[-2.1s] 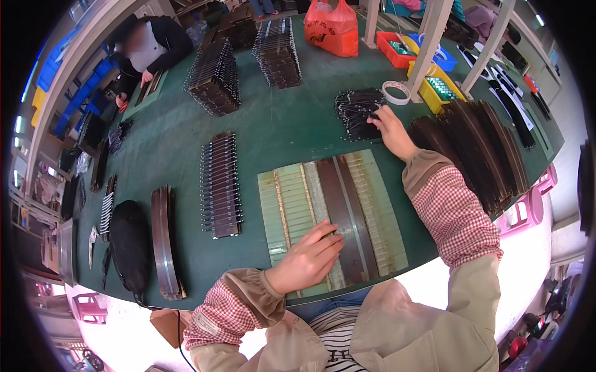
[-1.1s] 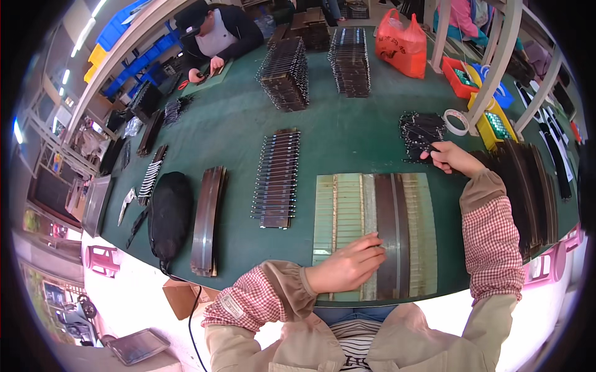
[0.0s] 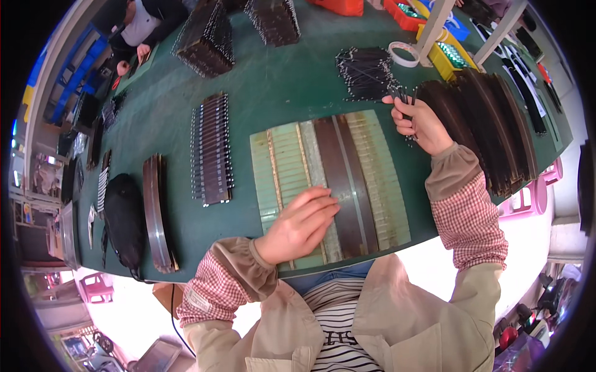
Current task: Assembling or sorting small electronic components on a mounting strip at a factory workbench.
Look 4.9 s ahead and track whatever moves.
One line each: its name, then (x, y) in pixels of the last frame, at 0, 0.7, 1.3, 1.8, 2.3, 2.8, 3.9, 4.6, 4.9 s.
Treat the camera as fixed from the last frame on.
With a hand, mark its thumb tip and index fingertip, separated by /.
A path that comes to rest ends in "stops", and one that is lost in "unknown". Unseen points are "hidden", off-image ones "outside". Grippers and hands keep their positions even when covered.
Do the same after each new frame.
bundle of black metal-tipped cords: (406, 105) (368, 197) (374, 233) (370, 234) (375, 228) (369, 236) (392, 213) (370, 218) (365, 219)
black metal-tipped cord: hidden (338, 214) (348, 247) stops
left hand: (329, 220)/(336, 209) (318, 223)/(321, 224) (312, 263)/(316, 254) (321, 268)/(328, 252) (333, 263)/(333, 245) unknown
right hand: (396, 98)/(387, 103) (361, 210)/(365, 201) (370, 243)/(367, 230) (368, 243)/(364, 229) (372, 240)/(372, 229) (362, 248)/(367, 237) (380, 226)/(384, 217) (366, 230)/(361, 219) (363, 229)/(361, 218)

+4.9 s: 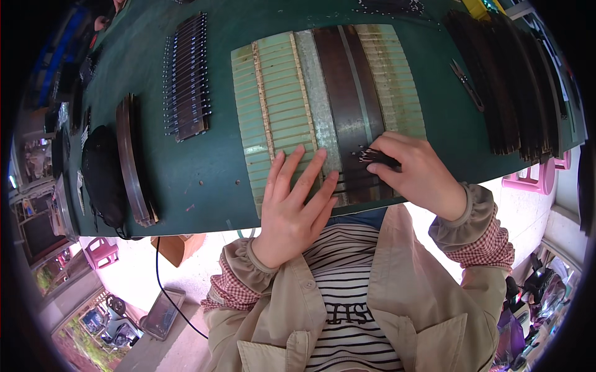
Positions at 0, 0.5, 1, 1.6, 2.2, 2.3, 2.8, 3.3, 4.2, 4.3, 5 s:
bundle of black metal-tipped cords: (378, 157) (374, 165) (392, 138) (382, 146) (383, 155) (392, 146) (377, 139) (401, 123) (391, 129) (393, 125) (380, 133)
left hand: (324, 197)/(331, 176) (343, 186)/(340, 171) (304, 174)/(309, 166) (310, 183)/(317, 169) (327, 173)/(333, 157) (319, 168)/(326, 157) (310, 176)/(314, 159) (323, 176)/(325, 154) (324, 166)/(324, 161) (315, 165)/(317, 157) (318, 175)/(328, 150)
right hand: (375, 168)/(372, 155) (372, 183)/(373, 176) (380, 155)/(377, 143) (371, 159)/(373, 145) (374, 170)/(375, 155) (378, 162)/(377, 148) (370, 151)/(370, 139) (394, 139)/(392, 128) (376, 146)/(373, 132) (379, 143)/(376, 129) (379, 139)/(381, 127)

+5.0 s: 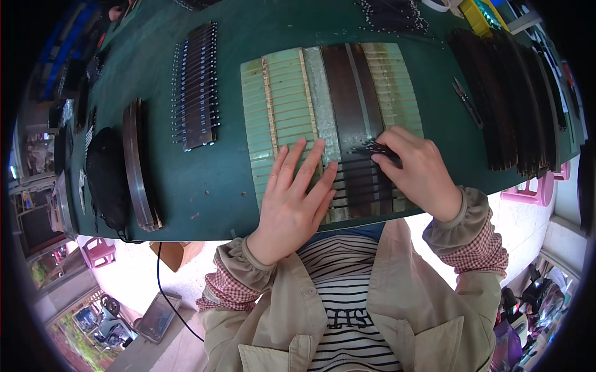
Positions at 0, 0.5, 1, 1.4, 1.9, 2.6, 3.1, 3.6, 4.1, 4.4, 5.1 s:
bundle of black metal-tipped cords: (382, 151) (388, 150) (383, 138) (376, 143) (389, 135) (375, 135) (365, 148) (382, 119) (373, 125) (398, 113) (380, 112)
left hand: (321, 190)/(331, 166) (330, 173)/(333, 160) (306, 173)/(310, 162) (324, 181)/(330, 158) (315, 162)/(319, 154) (320, 174)/(330, 148) (336, 168)/(338, 158) (305, 155)/(311, 144) (313, 161)/(323, 142) (312, 164)/(321, 139) (317, 146)/(318, 143)
right hand: (380, 156)/(382, 144) (375, 162)/(375, 152) (374, 150)/(373, 138) (377, 148)/(380, 138) (374, 148)/(374, 140) (374, 140)/(372, 129) (366, 163)/(360, 154) (374, 132)/(373, 119) (366, 134)/(366, 122) (389, 122)/(387, 111) (369, 129)/(366, 121)

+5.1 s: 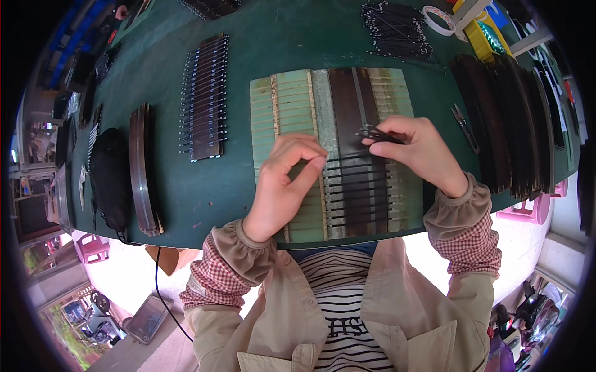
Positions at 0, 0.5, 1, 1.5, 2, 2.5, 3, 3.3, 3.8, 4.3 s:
bundle of black metal-tipped cords: (382, 136) (374, 137) (383, 137) (372, 145) (378, 128) (376, 131) (367, 142) (393, 118) (373, 122) (399, 111)
left hand: (320, 164)/(322, 162) (305, 165)/(311, 155) (312, 173)/(326, 149) (337, 162)/(339, 159) (306, 157)/(312, 145) (311, 165)/(327, 142) (340, 159)/(342, 151) (313, 148)/(317, 142) (308, 154)/(316, 137) (315, 146)/(323, 125)
right hand: (370, 151)/(368, 143) (365, 146)/(363, 137) (380, 139)/(381, 132) (369, 160)/(361, 152) (369, 139)/(365, 127) (378, 133)/(378, 123) (362, 154)/(363, 154) (375, 128)/(374, 123) (361, 131)/(361, 122) (383, 120)/(381, 113)

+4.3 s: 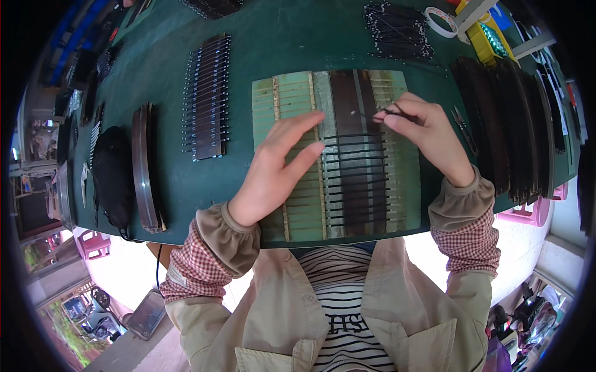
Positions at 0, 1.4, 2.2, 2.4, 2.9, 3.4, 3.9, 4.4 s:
bundle of black metal-tipped cords: (399, 114) (368, 120) (375, 112) (379, 106) (363, 110) (384, 99) (382, 105) (369, 105)
left hand: (315, 148)/(323, 128) (307, 151)/(326, 132) (331, 134)/(333, 128) (304, 131)/(311, 122) (306, 140)/(317, 123) (322, 138)/(328, 115) (319, 128)/(320, 122) (301, 127)/(308, 117)
right hand: (383, 124)/(381, 116) (365, 126)/(362, 116) (370, 123)/(367, 120) (368, 116)/(365, 111) (357, 119)/(355, 109) (382, 102)/(376, 93) (371, 113)/(368, 109) (362, 114)/(358, 105)

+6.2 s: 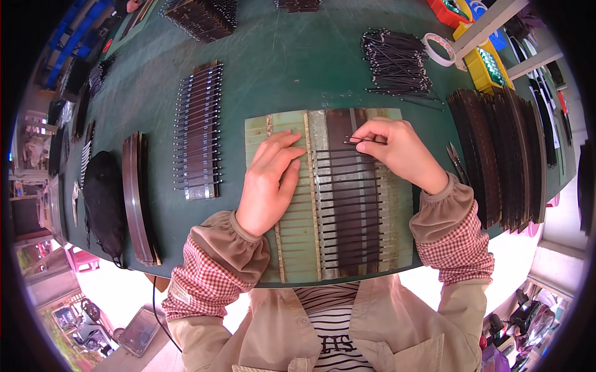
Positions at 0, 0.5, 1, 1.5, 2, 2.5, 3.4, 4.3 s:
bundle of black metal-tipped cords: (366, 140) (378, 130) (370, 128) (366, 127) (361, 135) (408, 101) hidden hidden
left hand: (294, 164)/(305, 149) (317, 161)/(325, 140) (297, 151)/(301, 146) (295, 153)/(301, 144) (298, 162)/(317, 139) (210, 96)/(183, 69) (151, 83)/(152, 57) (507, 250)/(531, 172)
right hand: (359, 149)/(356, 142) (360, 149)/(361, 143) (361, 138)/(359, 132) (356, 137)/(355, 130) (357, 137)/(360, 130) (410, 108)/(403, 103) (404, 98)/(407, 90) (405, 99)/(400, 88)

